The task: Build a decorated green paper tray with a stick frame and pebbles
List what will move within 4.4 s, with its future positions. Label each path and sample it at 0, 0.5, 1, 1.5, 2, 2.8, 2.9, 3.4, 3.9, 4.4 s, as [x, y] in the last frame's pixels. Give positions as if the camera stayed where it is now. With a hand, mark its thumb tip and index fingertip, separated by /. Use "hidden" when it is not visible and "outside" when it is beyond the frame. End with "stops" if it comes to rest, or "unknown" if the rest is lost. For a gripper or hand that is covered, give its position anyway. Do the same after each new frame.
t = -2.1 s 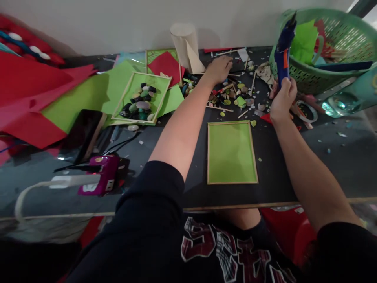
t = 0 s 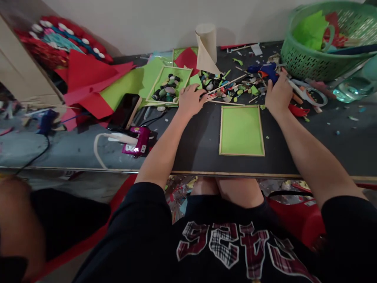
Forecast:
blue hot glue gun: [267, 72] [268, 78] [270, 78] stops
red-handled cutter: [297, 111] [297, 111] [297, 111] [290, 109] [284, 107] [297, 91] [289, 94] [309, 91] [322, 94] [327, 102]
left hand: [206, 96]/[207, 92] [185, 85]/[185, 86] [185, 89]/[183, 83] [196, 98]/[193, 99] [199, 93]/[199, 92] [209, 94]/[209, 92] [210, 94]/[209, 93] [210, 95]/[209, 92] [210, 93]/[208, 93] [231, 108]/[230, 105]
right hand: [270, 83]/[270, 81] [273, 87]/[282, 77] [273, 89]/[276, 79] [275, 101]/[279, 100] [288, 99]/[288, 99] [302, 89]/[293, 93] [294, 89]/[289, 97] [302, 104]/[301, 92] [319, 105]/[332, 93] [231, 111]/[227, 107]

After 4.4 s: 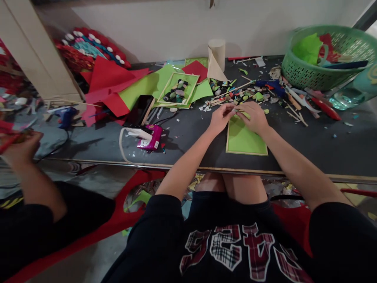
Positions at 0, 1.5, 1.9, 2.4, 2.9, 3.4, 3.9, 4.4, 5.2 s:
small white pebble: [234, 110] [242, 110] [242, 108] [242, 108] [241, 110] [242, 108] [242, 112] [241, 107] [238, 104]
left hand: [237, 110]/[235, 108] [245, 114]/[244, 107] [244, 113]/[243, 106] [243, 113]/[242, 106] [245, 115]/[242, 109] [246, 114]/[241, 108] [245, 118]/[242, 112] [245, 112]/[241, 105] [238, 101]/[242, 100]
right hand: [237, 113]/[233, 109] [239, 113]/[244, 106] [239, 112]/[244, 106] [238, 111]/[246, 100] [240, 113]/[245, 104] [240, 111]/[246, 98] [240, 115]/[244, 106] [240, 108]/[247, 99] [266, 99]/[263, 103]

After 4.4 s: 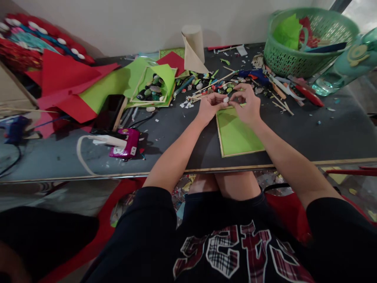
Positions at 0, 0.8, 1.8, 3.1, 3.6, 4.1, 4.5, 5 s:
blue hot glue gun: [257, 76] [257, 76] [257, 76] [265, 60] [259, 80] [253, 84] stops
small white pebble: [226, 100] [223, 97] [220, 95] [218, 95] [222, 101] stops
left hand: [231, 105]/[226, 98] [222, 94]/[226, 93] [217, 86]/[222, 95] [220, 96]/[220, 95] [223, 103]/[223, 99] stops
right hand: [225, 102]/[231, 91] [250, 89]/[249, 94] [257, 118]/[258, 113] [258, 71]/[266, 71] [251, 90]/[254, 83] [249, 92]/[250, 80] [249, 92]/[251, 81] [247, 91]/[253, 88]

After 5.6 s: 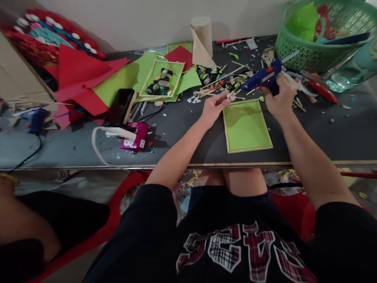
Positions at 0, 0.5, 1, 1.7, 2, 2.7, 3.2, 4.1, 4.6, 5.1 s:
right hand: [257, 87]/[264, 85] [256, 86]/[263, 83] [255, 85]/[263, 81] [258, 87]/[264, 82] [258, 88]/[263, 80] [256, 87]/[260, 79] [254, 91]/[265, 76] [258, 88]/[273, 80] [260, 90]/[273, 82] [260, 88]/[276, 83]

